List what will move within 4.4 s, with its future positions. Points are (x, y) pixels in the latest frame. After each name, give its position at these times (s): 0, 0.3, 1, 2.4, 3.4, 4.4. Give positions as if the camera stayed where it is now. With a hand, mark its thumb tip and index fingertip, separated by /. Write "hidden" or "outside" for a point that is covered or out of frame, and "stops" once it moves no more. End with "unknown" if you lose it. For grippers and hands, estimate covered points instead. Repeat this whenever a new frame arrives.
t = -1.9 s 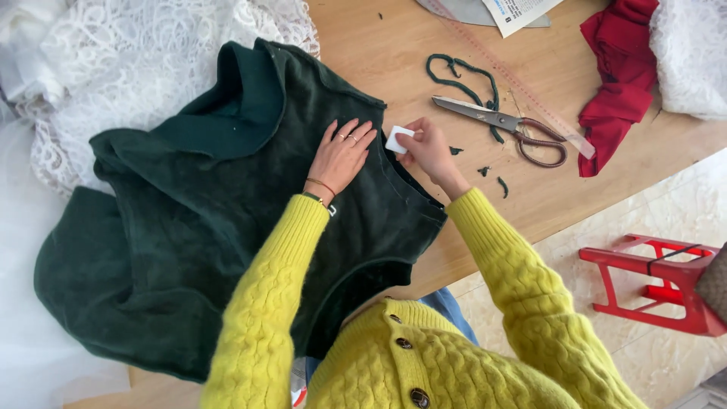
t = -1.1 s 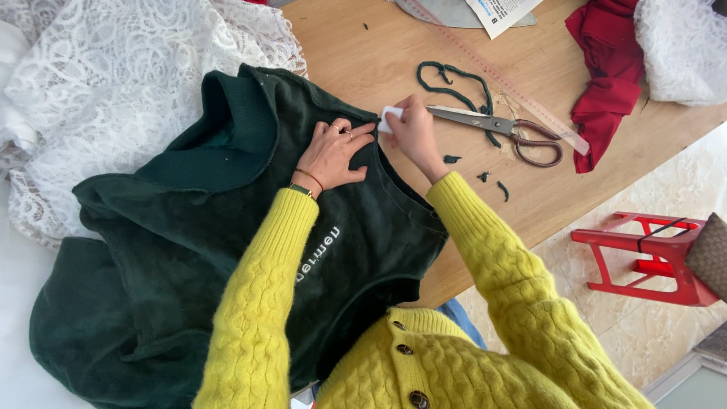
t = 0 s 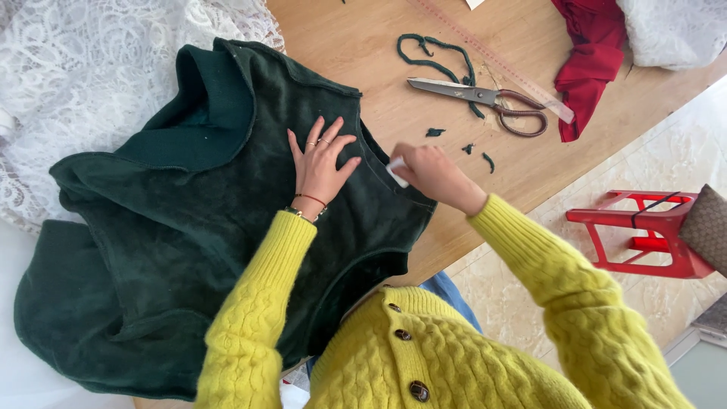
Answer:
dark green velvet top: (222, 227) (222, 227) (222, 227) (222, 227) (222, 227) (257, 268)
white square tailor's chalk: (398, 172) (368, 136) (390, 167) (370, 161) (462, 180) (472, 175)
left hand: (357, 159)/(352, 141) (353, 152)/(347, 131) (351, 153)/(348, 127) (348, 150)/(348, 122) (362, 163)/(349, 132) (418, 257)/(408, 247)
right hand: (393, 171)/(395, 160) (364, 131)/(365, 124) (386, 167)/(385, 158) (366, 158)/(362, 147) (458, 183)/(454, 173) (411, 189)/(392, 169)

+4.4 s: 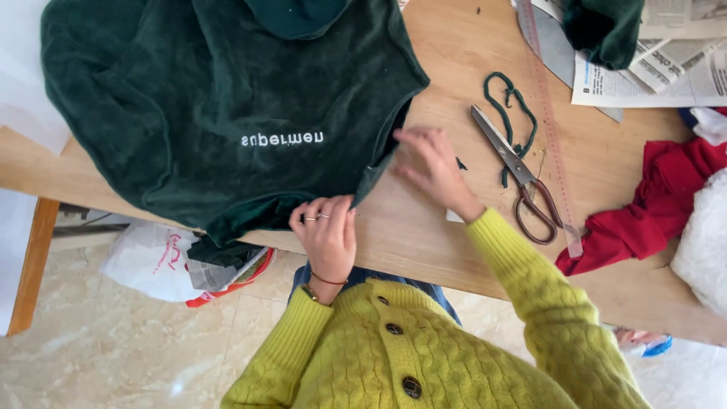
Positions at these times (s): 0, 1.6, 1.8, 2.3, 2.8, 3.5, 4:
dark green velvet top: (233, 108) (239, 73) (258, 83) (263, 92) (264, 81) (267, 84) (271, 80)
left hand: (350, 210)/(351, 198) outside (449, 22)/(448, 26) (345, 119)/(354, 89) (373, 71)/(366, 26) (362, 26)/(368, 29) (392, 90)/(399, 55)
right hand: (397, 168)/(395, 132) (340, 180)/(340, 200) (391, 192)/(383, 213) (418, 188)/(426, 181) (403, 209)/(404, 195) (402, 206)/(413, 205) (422, 159)/(424, 157)

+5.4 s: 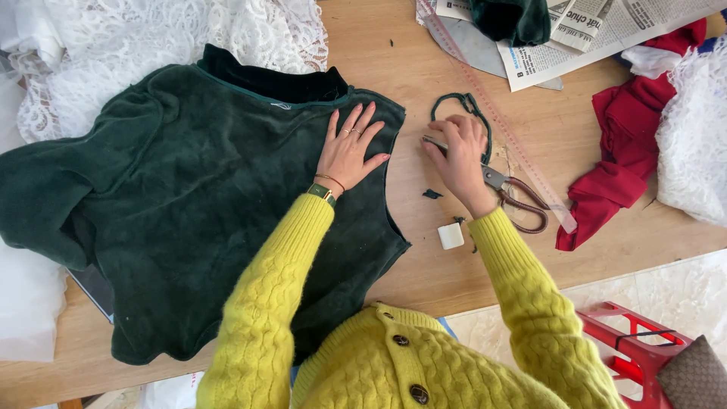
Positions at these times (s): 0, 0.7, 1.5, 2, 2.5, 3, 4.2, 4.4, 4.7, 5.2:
dark green velvet top: (227, 202) (227, 202) (213, 201) (211, 190) (212, 184) (213, 178) (211, 185) stops
white square tailor's chalk: (451, 235) (449, 230) (424, 243) (412, 199) (401, 120) (387, 107) (395, 111) (396, 132) (375, 155) (380, 128)
left hand: (388, 155)/(382, 122) (380, 155)/(386, 121) (367, 113)/(363, 110) (373, 135)/(372, 128) (381, 108)/(380, 104) (378, 105)/(377, 100) (371, 131)/(369, 135) (365, 145)/(361, 149) (361, 153)/(358, 155) (361, 151)/(357, 154)
right hand: (424, 145)/(433, 128) (436, 241)/(462, 226) (426, 243)/(432, 238) (411, 202)/(416, 202) (399, 125)/(412, 111) (384, 115)/(392, 101) (394, 115)/(403, 102) (396, 131)/(403, 120) (374, 155)/(381, 146) (376, 129)/(385, 124)

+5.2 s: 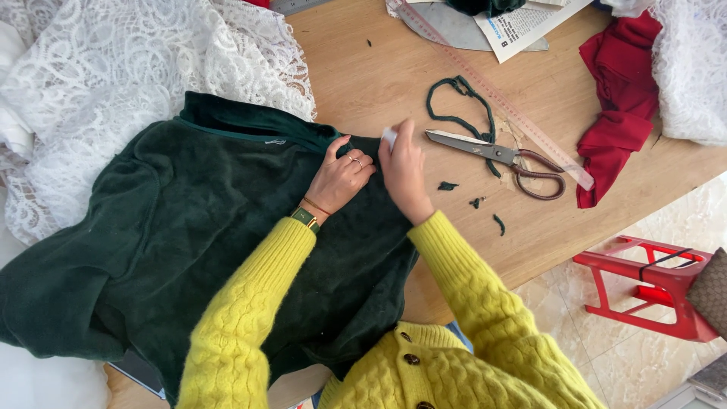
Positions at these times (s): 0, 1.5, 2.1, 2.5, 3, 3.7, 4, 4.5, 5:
dark green velvet top: (235, 243) (240, 247) (240, 247) (240, 247) (240, 247) (246, 251) (242, 258) stops
white square tailor's chalk: (389, 137) (422, 193) (390, 117) (402, 187) (390, 166) (450, 214) (423, 210) (438, 230) (422, 233)
left hand: (375, 166)/(371, 169) (379, 149)/(380, 118) (371, 140)/(377, 113) (369, 139)/(376, 110) (378, 145)/(385, 124) (427, 291)/(408, 265) (432, 304)/(416, 274) (431, 280)/(413, 242) (432, 290)/(429, 254)
right hand: (386, 139)/(394, 132) (422, 192)/(426, 178) (390, 112)/(393, 103) (401, 185)/(398, 175) (388, 165)/(387, 155) (451, 214)/(446, 202) (425, 210)/(422, 204) (440, 230)/(451, 225) (422, 237)/(419, 226)

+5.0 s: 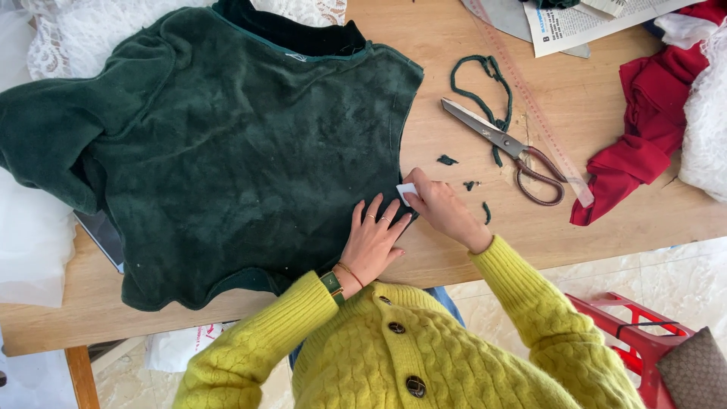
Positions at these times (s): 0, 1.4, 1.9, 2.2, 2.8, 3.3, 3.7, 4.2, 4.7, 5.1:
white square tailor's chalk: (407, 193) (412, 74) (412, 76) (429, 54) (436, 46) (425, 54) (401, 107) (406, 169) (421, 210) (407, 185)
left hand: (400, 252)/(408, 215) (392, 228)/(390, 192) (392, 226)/(390, 192) (393, 204)/(390, 168) (395, 169)/(387, 134) (381, 124)/(382, 96) (376, 107)/(390, 83) (391, 128)/(390, 81) (387, 134)/(387, 84) (391, 197)/(389, 185)
right hand: (406, 196)/(406, 185) (409, 74)/(415, 69) (410, 71)/(416, 66) (431, 49)/(438, 47) (436, 40)/(443, 35) (427, 47)/(434, 44) (399, 103)/(404, 95) (402, 168)/(404, 158) (415, 204)/(410, 193) (406, 187)/(407, 176)

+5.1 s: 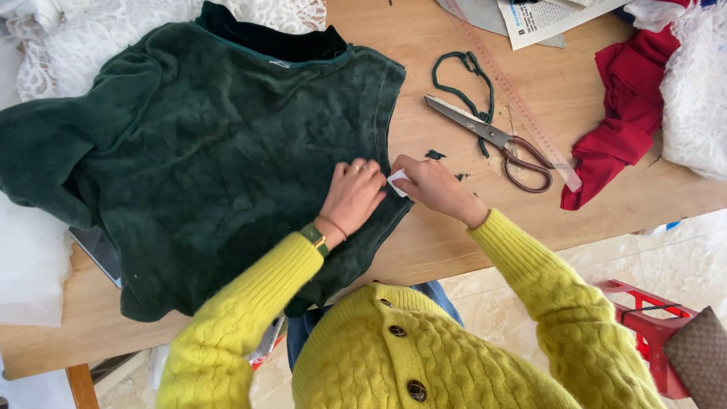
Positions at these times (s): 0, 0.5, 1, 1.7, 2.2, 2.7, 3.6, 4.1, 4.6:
dark green velvet top: (222, 162) (222, 162) (223, 165) (226, 173) (234, 172) (232, 189) (253, 200) (253, 197) (252, 204)
white square tailor's chalk: (398, 182) (433, 206) (469, 187) stops
left hand: (382, 194)/(379, 182) (380, 211)/(379, 180) (392, 234)/(391, 213) (386, 214)/(376, 204) (401, 227)/(399, 208) (316, 315)/(296, 328) (315, 321)/(321, 313) (291, 300)/(284, 290) (284, 331)/(263, 345)
right hand: (396, 182)/(396, 172) (431, 206)/(424, 197) (480, 187)/(477, 168) (432, 188)/(423, 170) (417, 189)/(406, 176) (400, 202)/(397, 191) (390, 182)/(398, 181) (368, 162)/(383, 158) (398, 150)/(406, 143)

